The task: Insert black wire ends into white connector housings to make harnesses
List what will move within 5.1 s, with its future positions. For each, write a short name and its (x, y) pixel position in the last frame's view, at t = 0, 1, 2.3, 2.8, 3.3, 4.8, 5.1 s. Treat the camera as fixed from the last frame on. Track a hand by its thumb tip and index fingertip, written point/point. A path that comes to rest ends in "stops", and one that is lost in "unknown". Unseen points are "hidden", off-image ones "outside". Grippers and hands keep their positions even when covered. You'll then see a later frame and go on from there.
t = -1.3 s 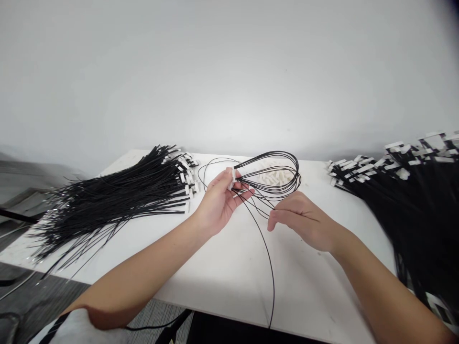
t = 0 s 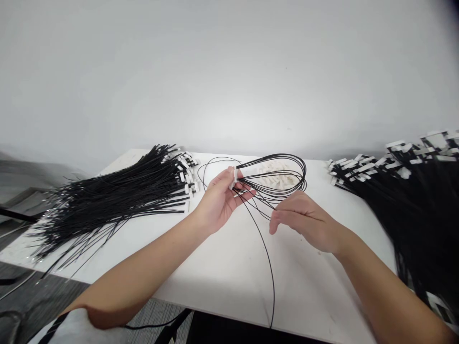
looped black wire harness with white connectors: (267, 181) (261, 193) (259, 200) (258, 192) (257, 183) (264, 180) (267, 180)
left hand: (234, 167)/(241, 176) (239, 172)/(243, 182) (242, 181)/(246, 191) (231, 174)/(237, 180) (225, 169)/(231, 175) (235, 174)/(240, 183) (235, 175)/(241, 185)
right hand: (273, 213)/(274, 238) (277, 196)/(269, 192) (257, 199)/(260, 204) unknown

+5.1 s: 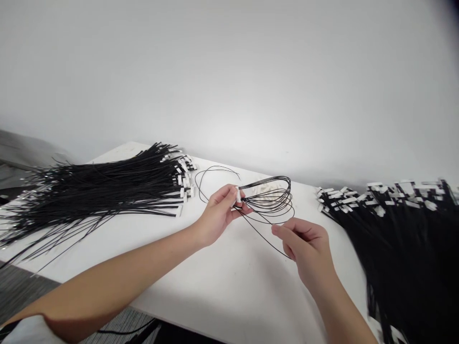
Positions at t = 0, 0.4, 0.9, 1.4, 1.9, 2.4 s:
looped black wire harness with white connectors: (265, 200) (266, 202) (268, 207) (266, 219) (268, 222) (275, 245)
left hand: (237, 190)/(240, 200) (237, 191)/(243, 200) (241, 192)/(244, 202) (249, 199)/(250, 210) (251, 205)/(252, 216) (258, 222)/(259, 231)
right hand: (274, 227)/(286, 246) (271, 229)/(283, 246) (273, 231)/(283, 246) (274, 229)/(270, 223) (261, 229)/(262, 232) (266, 241)/(264, 238)

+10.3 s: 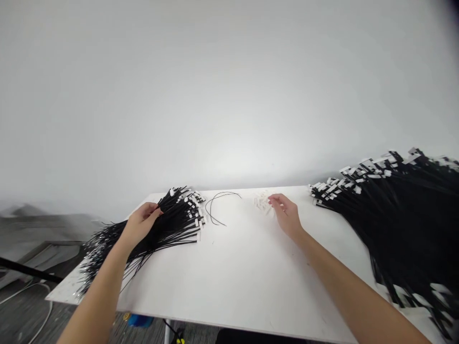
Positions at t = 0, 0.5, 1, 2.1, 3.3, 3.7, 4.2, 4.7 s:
black wire bundle with white connector: (147, 225) (116, 208) (99, 196) (261, 258) (261, 253) (257, 256) (271, 259) (263, 264)
small white connector housing: hidden hidden hidden hidden hidden (287, 207) (290, 209) (262, 218)
left hand: (163, 211)/(159, 211) (131, 182)/(123, 181) (110, 155)/(101, 151) (265, 221)/(268, 224) (256, 217)/(258, 222) (247, 210)/(249, 210) (253, 219)/(254, 217) (255, 219)/(251, 223)
right hand: (274, 200)/(269, 200) (270, 207)/(265, 206) (271, 206)/(266, 205) (262, 209)/(264, 214) (257, 221)/(260, 230) (286, 206)/(290, 206) (290, 209)/(290, 208) (261, 221)/(261, 219)

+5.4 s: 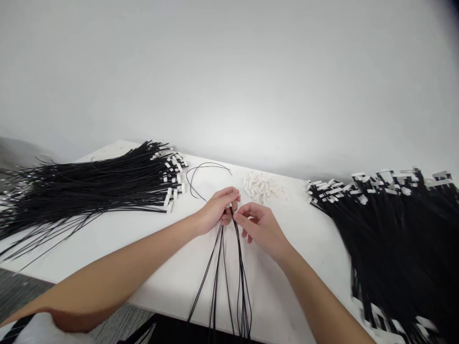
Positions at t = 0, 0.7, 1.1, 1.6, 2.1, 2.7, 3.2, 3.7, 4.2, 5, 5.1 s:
small white connector housing: (238, 198) (234, 189) (232, 189) (229, 189) (230, 190) hidden hidden hidden hidden hidden hidden
left hand: (239, 191)/(237, 201) (234, 186)/(234, 198) (232, 186)/(232, 199) (229, 184)/(230, 201) (229, 185)/(232, 201) (237, 190)/(236, 204) (239, 193)/(239, 207) stops
right hand: (236, 214)/(239, 217) (234, 213)/(230, 217) (230, 220)/(231, 220) (235, 220)/(232, 222) (234, 220)/(235, 221) (238, 218)/(237, 216) (242, 217)/(239, 219) (242, 217)/(240, 218) (244, 214)/(241, 219) (287, 193)/(278, 187) (302, 190)/(291, 181)

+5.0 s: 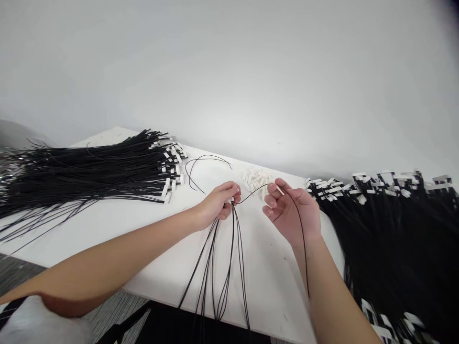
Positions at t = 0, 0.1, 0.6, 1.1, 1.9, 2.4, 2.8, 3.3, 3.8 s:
right hand: (288, 189)/(279, 182) (303, 186)/(292, 177) (337, 180)/(330, 180) (264, 192)/(261, 190) (264, 193)/(261, 191) (262, 198)/(257, 196) (261, 198)/(256, 197) stops

